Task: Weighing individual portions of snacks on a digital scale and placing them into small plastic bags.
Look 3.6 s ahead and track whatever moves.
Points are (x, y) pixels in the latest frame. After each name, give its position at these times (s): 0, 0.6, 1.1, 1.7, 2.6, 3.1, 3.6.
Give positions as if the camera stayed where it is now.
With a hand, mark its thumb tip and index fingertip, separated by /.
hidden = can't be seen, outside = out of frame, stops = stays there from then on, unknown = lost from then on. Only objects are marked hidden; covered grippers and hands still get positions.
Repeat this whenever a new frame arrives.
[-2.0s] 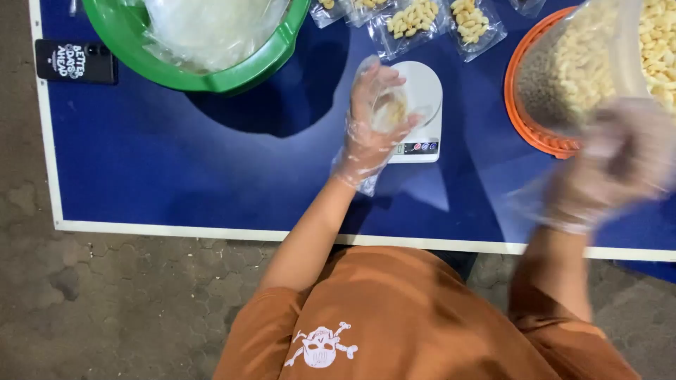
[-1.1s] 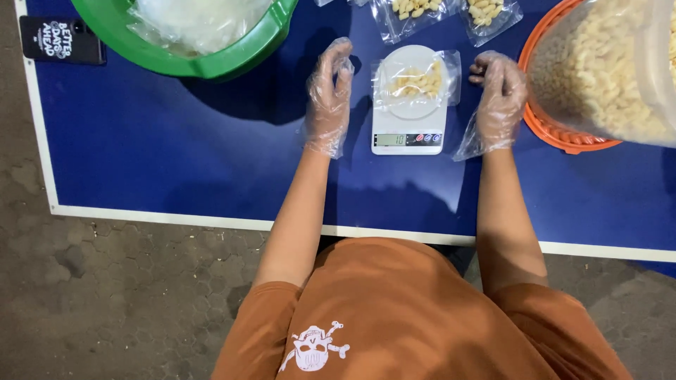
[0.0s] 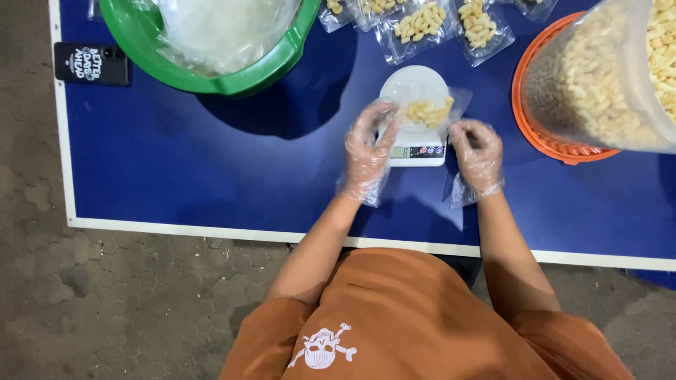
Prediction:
small clear plastic snack bag: (427, 111) (423, 147) (420, 150) (426, 43) (426, 12) stops
small clear plastic snack bag: hidden hidden hidden hidden hidden (304, 50) (394, 171)
left hand: (400, 122)/(390, 105) (429, 134)/(422, 125) (427, 125)/(418, 119) (391, 39)/(383, 33) outside (315, 66)/outside (413, 207)/(410, 120)
right hand: (452, 127)/(454, 128) (429, 150)/(442, 132) (425, 125)/(433, 120) (489, 80)/(501, 68) (477, 91)/(469, 87) (471, 106)/(472, 92) (397, 208)/(408, 147)

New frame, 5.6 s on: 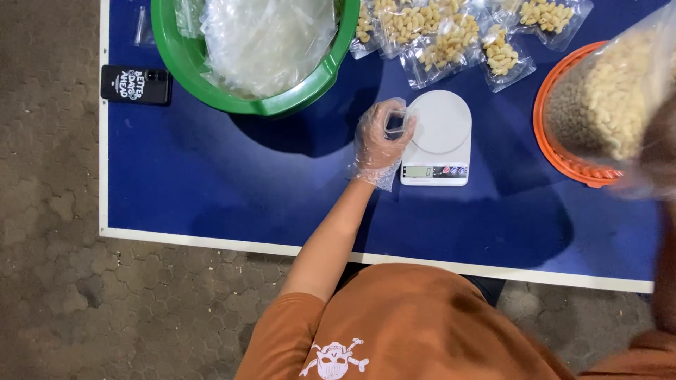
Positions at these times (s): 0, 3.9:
right hand: (602, 92)/(643, 69) (474, 59)/(457, 63)

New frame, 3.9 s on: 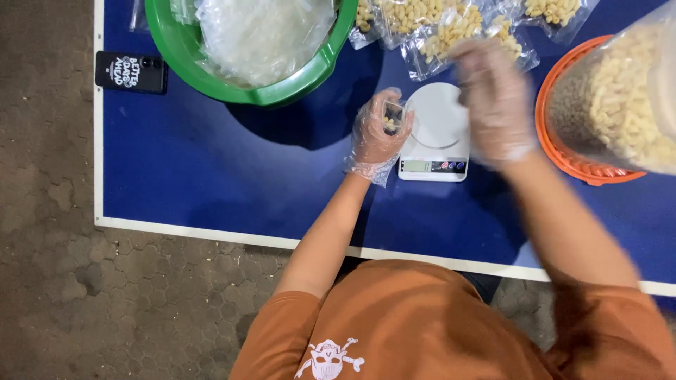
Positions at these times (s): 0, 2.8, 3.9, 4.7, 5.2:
right hand: (477, 52)/(460, 56) (474, 65)/(453, 38) unknown

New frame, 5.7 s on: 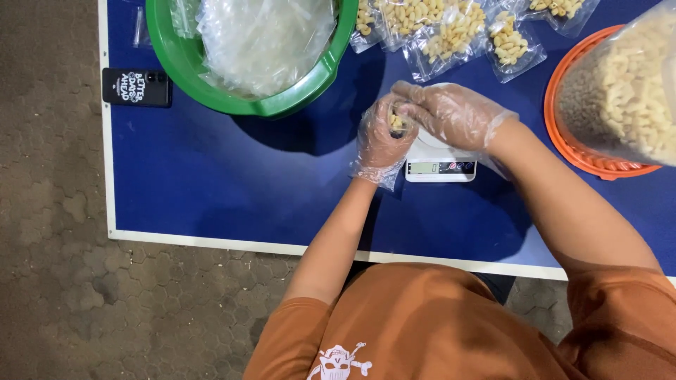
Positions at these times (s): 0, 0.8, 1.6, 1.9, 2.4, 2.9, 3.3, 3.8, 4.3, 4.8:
small clear plastic snack bag: (397, 121) (396, 119) (401, 114) (422, 141) (402, 156) (428, 112) (447, 122) stops
left hand: (413, 120)/(401, 100) (415, 118)/(402, 98) (432, 114)/(421, 98) (453, 142)/(446, 110) (423, 157)/(411, 134) (463, 116)/(421, 67) (443, 143)/(401, 78) (365, 124)/(371, 129) (395, 126)/(389, 132) (418, 132)/(409, 122)
right hand: (402, 106)/(397, 84) (414, 103)/(395, 64) (499, 91)/(487, 90) (500, 96)/(490, 90) (442, 153)/(444, 156) (512, 71)/(502, 80) (499, 58)/(495, 76) (522, 71)/(527, 82) (512, 93)/(500, 89) (482, 124)/(482, 120)

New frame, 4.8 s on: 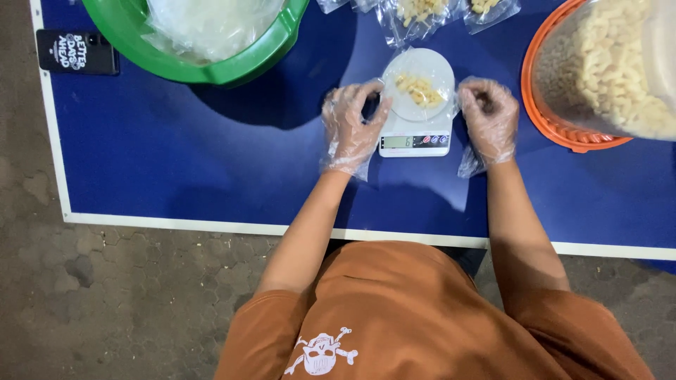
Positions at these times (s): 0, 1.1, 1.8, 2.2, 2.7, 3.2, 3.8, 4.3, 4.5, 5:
small clear plastic snack bag: (419, 91) (364, 132) (369, 126) (388, 119) (432, 133) (438, 130) (428, 122) (424, 97) (421, 92) (421, 92)
left hand: (392, 101)/(382, 90) (384, 127)/(375, 110) (388, 122)/(380, 99) (403, 125)/(397, 92) (461, 150)/(460, 82) (471, 139)/(461, 58) (467, 124)/(438, 76) (392, 100)/(381, 61) (357, 74)/(351, 45) (362, 86)/(352, 57)
right hand: (459, 92)/(460, 88) outside/(657, 69) (669, 53)/(674, 38) outside/(675, 22) (465, 146)/(432, 115) (471, 136)/(485, 31) (455, 123)/(455, 101) (452, 90)/(464, 71) (483, 63)/(493, 43) (506, 59)/(500, 36)

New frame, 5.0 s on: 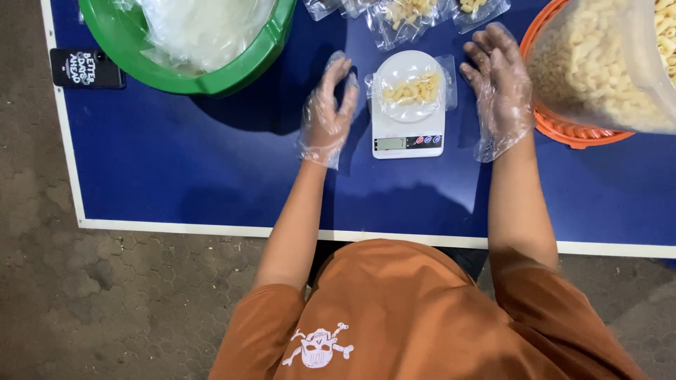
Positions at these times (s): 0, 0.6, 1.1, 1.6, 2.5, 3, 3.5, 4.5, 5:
small clear plastic snack bag: (413, 90) (413, 90) (413, 90) (419, 125) (352, 134) (362, 131) (356, 132) stops
left hand: (352, 86)/(343, 58) (359, 208)/(342, 174) (366, 172)/(341, 135) (420, 159)/(396, 103) (373, 123)/(354, 96) (384, 127)/(372, 88) (374, 124)/(366, 99) (372, 123)/(362, 100) (375, 133)/(363, 100)
right hand: (497, 53)/(492, 30) (480, 75)/(476, 63) (469, 94)/(470, 82) (452, 112)/(451, 112) unknown

